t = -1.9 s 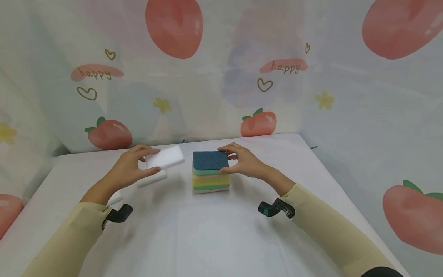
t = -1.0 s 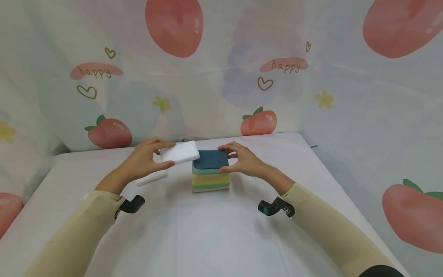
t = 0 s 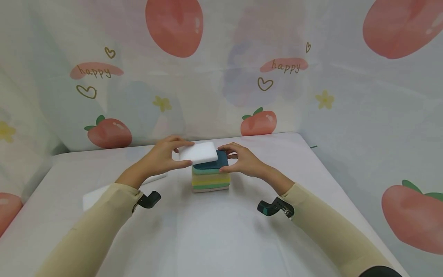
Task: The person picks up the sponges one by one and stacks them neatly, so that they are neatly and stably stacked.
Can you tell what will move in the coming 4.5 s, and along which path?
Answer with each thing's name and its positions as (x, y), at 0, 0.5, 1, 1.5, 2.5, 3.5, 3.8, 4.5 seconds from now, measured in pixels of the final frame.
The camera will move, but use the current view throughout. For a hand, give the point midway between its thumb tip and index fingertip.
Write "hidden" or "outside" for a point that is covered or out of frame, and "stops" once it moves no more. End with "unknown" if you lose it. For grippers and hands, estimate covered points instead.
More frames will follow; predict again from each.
white sponge: (198, 153) (205, 154) (210, 155) stops
left hand: (201, 153) (209, 154) (214, 155) (214, 156) (215, 157) (214, 155) (204, 151) (159, 164)

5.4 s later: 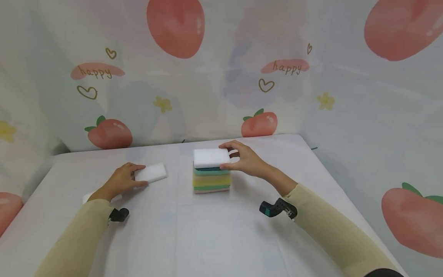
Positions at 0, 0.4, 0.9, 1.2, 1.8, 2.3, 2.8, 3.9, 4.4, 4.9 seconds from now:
white sponge: (151, 174) (151, 173) (151, 173) (151, 174) (149, 172) (146, 168) (146, 165) (150, 157) (154, 154) (162, 154)
left hand: (155, 175) (155, 176) (155, 176) (155, 176) (153, 173) (151, 170) (150, 167) (153, 158) (157, 156) (165, 153)

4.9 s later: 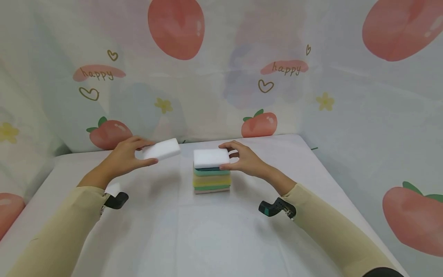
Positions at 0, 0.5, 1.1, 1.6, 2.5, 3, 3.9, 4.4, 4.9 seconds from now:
white sponge: (161, 151) (169, 149) (179, 150) (185, 151) (199, 152) (202, 152) (210, 152) stops
left hand: (165, 153) (173, 151) (182, 152) (189, 153) (201, 154) (205, 154) (213, 154) stops

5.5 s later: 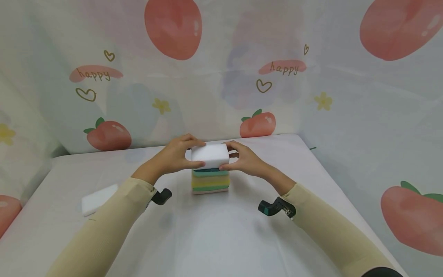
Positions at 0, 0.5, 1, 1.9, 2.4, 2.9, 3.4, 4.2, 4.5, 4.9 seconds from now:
white sponge: (98, 200) (98, 200) (98, 200) (98, 200) (98, 200) (98, 200) (98, 200) (106, 198) stops
left hand: (213, 155) (213, 155) (213, 154) (203, 155) (176, 162) (134, 173) (114, 191) (107, 200) stops

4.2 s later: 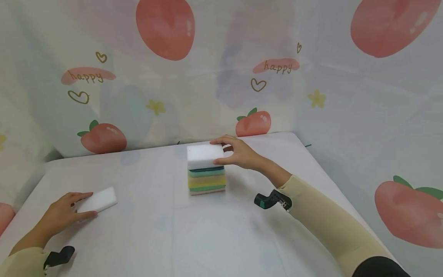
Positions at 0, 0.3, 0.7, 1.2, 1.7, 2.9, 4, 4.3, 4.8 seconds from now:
white sponge: (98, 202) (98, 201) (98, 201) (99, 201) (98, 198) (108, 175) (124, 160) (129, 156) (138, 151)
left hand: (103, 203) (103, 203) (103, 203) (103, 203) (103, 200) (116, 178) (137, 160) (144, 155) (152, 150)

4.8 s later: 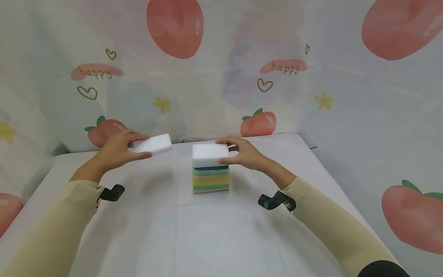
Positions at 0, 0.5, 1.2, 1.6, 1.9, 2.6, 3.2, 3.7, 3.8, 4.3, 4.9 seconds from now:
white sponge: (152, 145) (163, 143) (179, 142) (188, 143) (193, 143) (204, 144) (209, 146) stops
left hand: (159, 147) (170, 144) (185, 144) (195, 144) (199, 144) (209, 145) (215, 147) stops

